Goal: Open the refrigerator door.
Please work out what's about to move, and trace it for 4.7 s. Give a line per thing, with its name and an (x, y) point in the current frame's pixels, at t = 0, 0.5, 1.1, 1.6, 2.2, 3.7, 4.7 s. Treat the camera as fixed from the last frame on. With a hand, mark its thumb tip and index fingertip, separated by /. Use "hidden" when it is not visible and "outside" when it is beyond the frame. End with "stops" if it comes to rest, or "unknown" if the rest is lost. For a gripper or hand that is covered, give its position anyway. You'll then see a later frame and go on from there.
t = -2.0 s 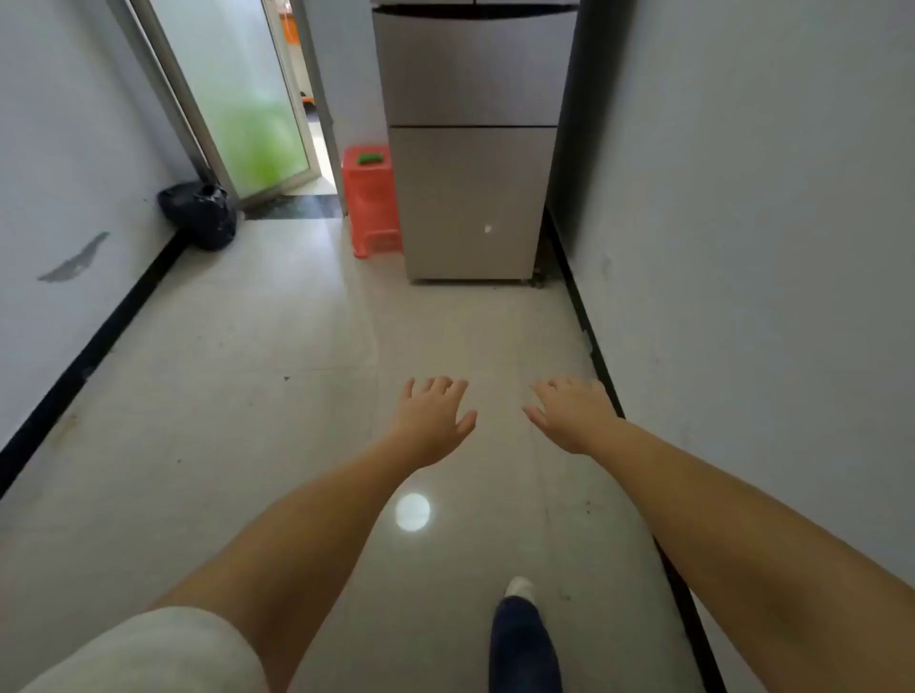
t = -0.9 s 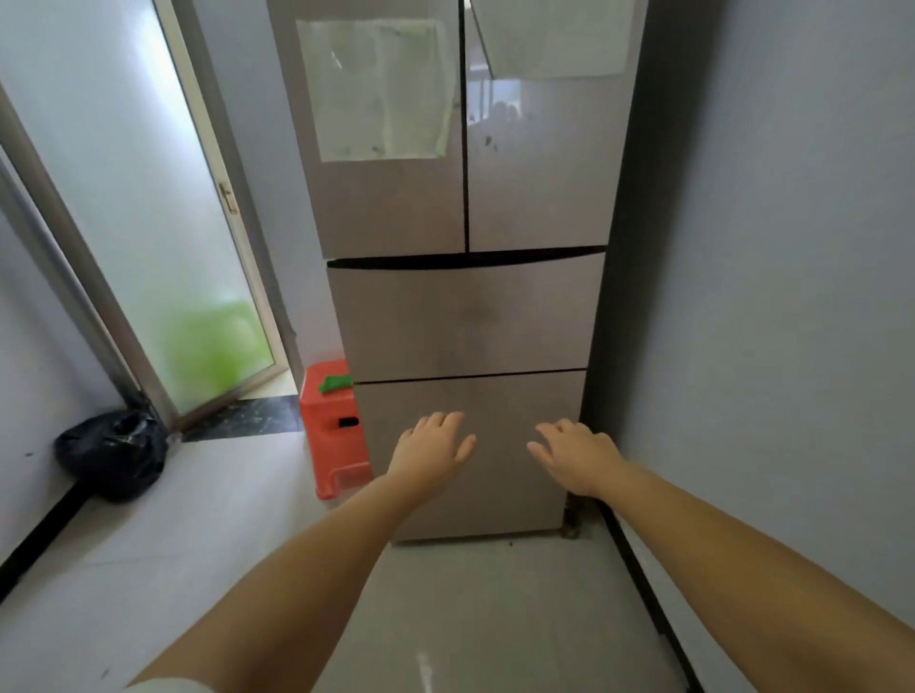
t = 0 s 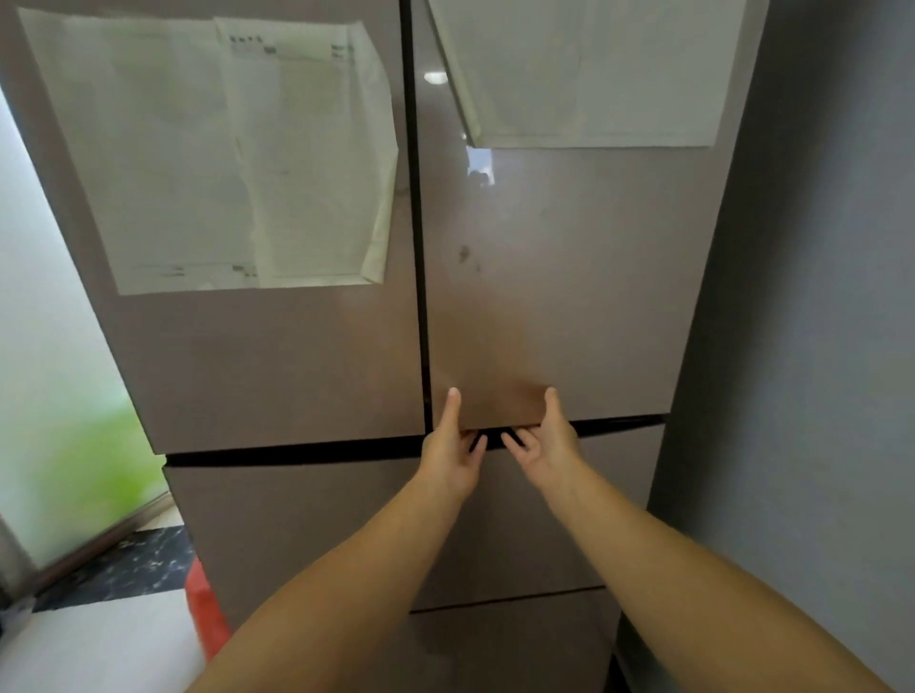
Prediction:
right upper refrigerator door: (572, 214) (603, 243) outside outside outside (729, 307) hidden
left upper refrigerator door: (243, 229) (243, 229) (243, 229) (243, 229) (243, 229) (226, 235) outside
left hand: (463, 392)/(473, 402) (502, 444)/(506, 444) (854, 375)/(832, 387) outside outside (258, 468)/(293, 468) outside
right hand: (540, 389)/(521, 402) (573, 411)/(546, 421) outside outside outside (406, 435)/(390, 375) outside/(8, 464)

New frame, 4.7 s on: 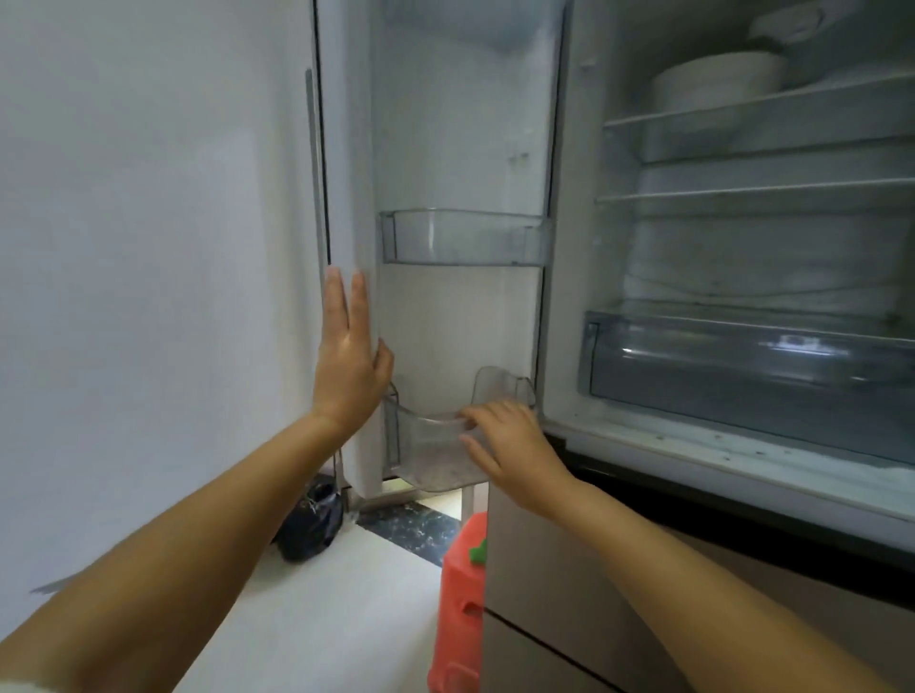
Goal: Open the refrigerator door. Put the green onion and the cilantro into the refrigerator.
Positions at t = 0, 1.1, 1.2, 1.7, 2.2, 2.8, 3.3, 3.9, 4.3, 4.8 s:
left upper refrigerator door: (436, 243) (416, 273) (416, 273) (416, 273) hidden hidden hidden hidden hidden hidden
left hand: (378, 339)/(354, 270) (318, 408)/(309, 356) (269, 484)/(267, 437) outside unknown
right hand: (459, 432)/(458, 413) (439, 465)/(421, 417) (408, 513)/(392, 468) outside unknown

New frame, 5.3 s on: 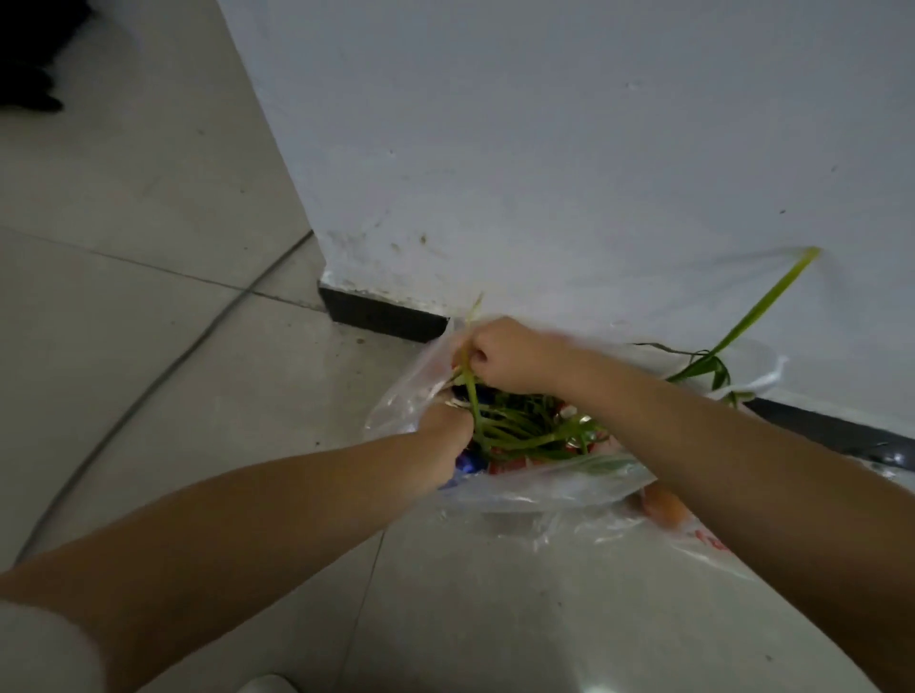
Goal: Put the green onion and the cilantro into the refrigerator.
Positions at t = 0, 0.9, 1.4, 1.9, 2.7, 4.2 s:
bunch of green onions: (522, 436) (556, 446) (555, 450) (555, 455) hidden hidden
bunch of cilantro: (515, 403) (533, 395) (533, 393) (560, 363) hidden hidden
left hand: (467, 405)/(480, 409) (497, 424)/(484, 423) unknown
right hand: (472, 355)/(468, 375) (512, 382)/(516, 374) (512, 383)/(516, 379) (540, 347)/(545, 351) unknown

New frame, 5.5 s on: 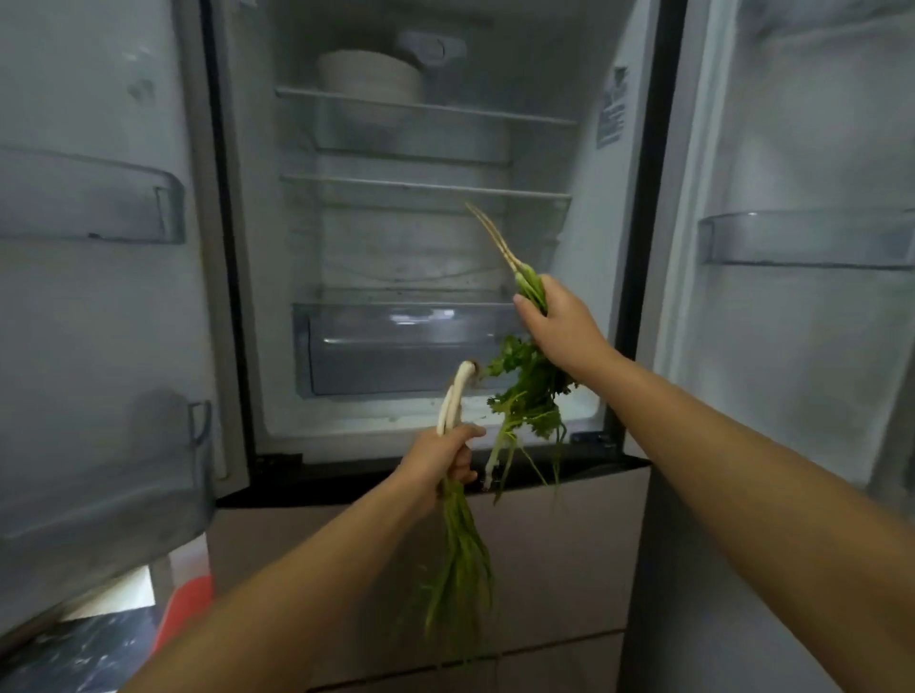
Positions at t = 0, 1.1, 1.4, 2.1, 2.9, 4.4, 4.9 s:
bunch of green onions: (455, 500) (494, 454) (519, 438) (447, 327) (373, 302) (406, 230) (403, 269)
bunch of cilantro: (533, 357) (572, 378) (562, 393) (511, 296) (409, 276) stops
left hand: (481, 431)/(476, 438) (493, 391)/(506, 387) (496, 369)/(511, 367) (423, 253)/(429, 260) (364, 280)/(360, 282) (369, 225)/(378, 224) (367, 261)/(374, 259)
right hand: (515, 295)/(517, 305) (552, 318)/(551, 323) (528, 338)/(527, 349) (463, 259)/(473, 272) (374, 266)/(379, 259) (448, 236)/(450, 237) (460, 275)/(461, 275)

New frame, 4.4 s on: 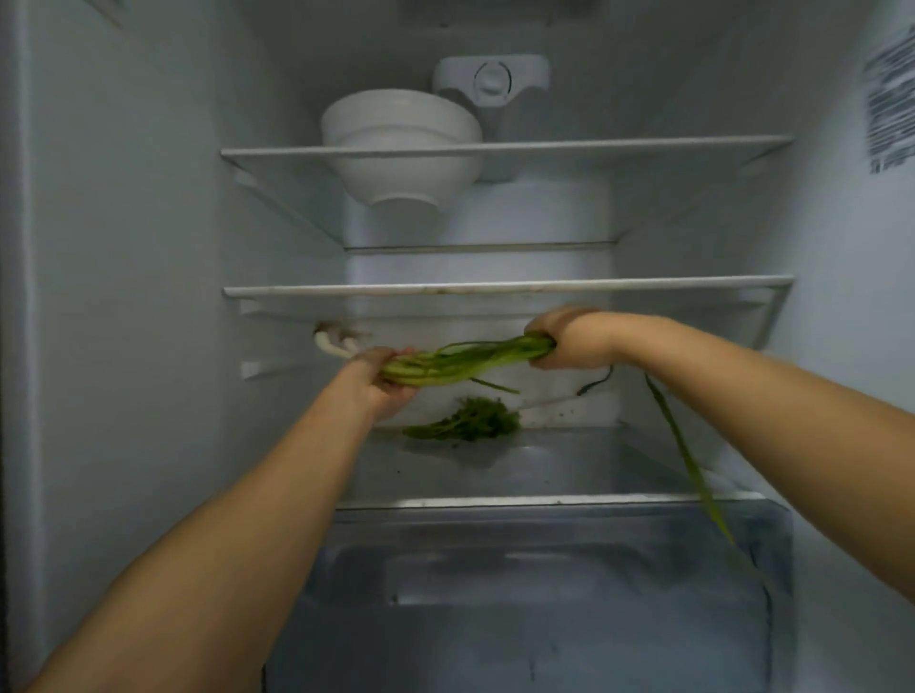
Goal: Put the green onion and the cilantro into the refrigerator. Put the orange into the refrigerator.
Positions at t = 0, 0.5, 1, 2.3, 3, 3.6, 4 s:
bunch of green onions: (450, 364) (456, 413) (487, 423) (733, 626) hidden hidden hidden
left hand: (397, 350)/(409, 349) (403, 398)/(415, 394) (398, 394)/(400, 385) unknown
right hand: (530, 362)/(535, 364) (551, 409)/(552, 406) (543, 435)/(528, 381) unknown

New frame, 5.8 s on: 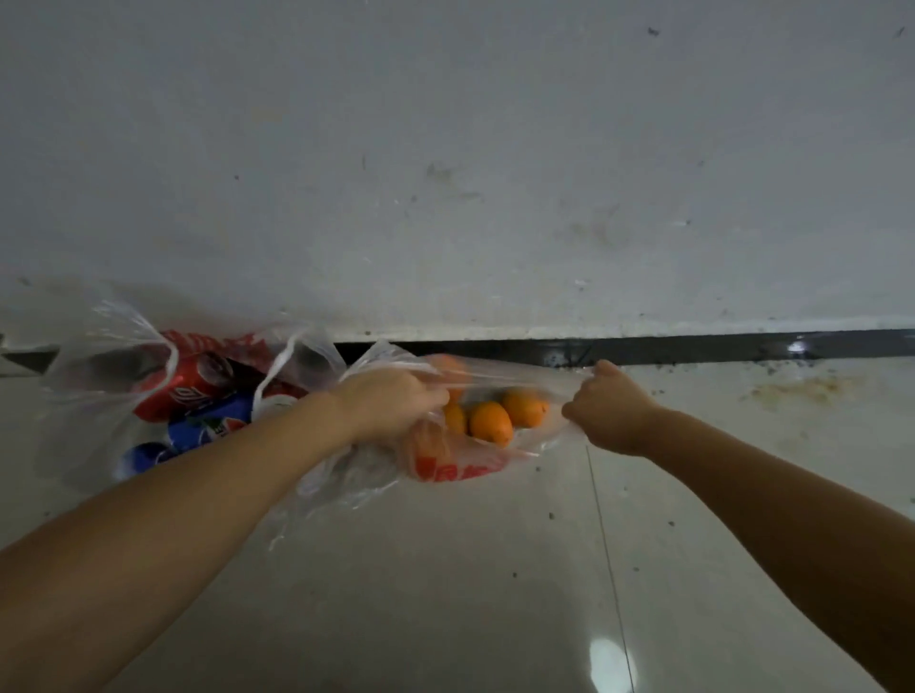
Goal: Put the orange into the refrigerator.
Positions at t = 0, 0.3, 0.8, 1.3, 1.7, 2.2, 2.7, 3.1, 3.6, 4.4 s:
plastic bag of oranges: (479, 417) (514, 417) (504, 448) (509, 450) (504, 439) (506, 429) (502, 428) (517, 411) stops
orange: (446, 374) (446, 374) (446, 374) (446, 374) (446, 374) (446, 374) (446, 374) (498, 391) (504, 388) hidden
left hand: (436, 442)/(443, 407) (474, 417)/(459, 419) (430, 531)/(452, 508) (419, 527)/(434, 520) (457, 427)/(440, 398) (434, 382)/(442, 392) (428, 400)/(424, 362) (458, 434)/(482, 403) (448, 444)/(468, 393) unknown
right hand: (586, 410)/(585, 420) (620, 372)/(622, 391) (614, 453)/(594, 447) (660, 468)/(618, 444) (535, 438)/(552, 408) (526, 394)/(527, 370) (525, 376)/(528, 361) (504, 412)/(495, 367) (499, 416)/(492, 364) unknown

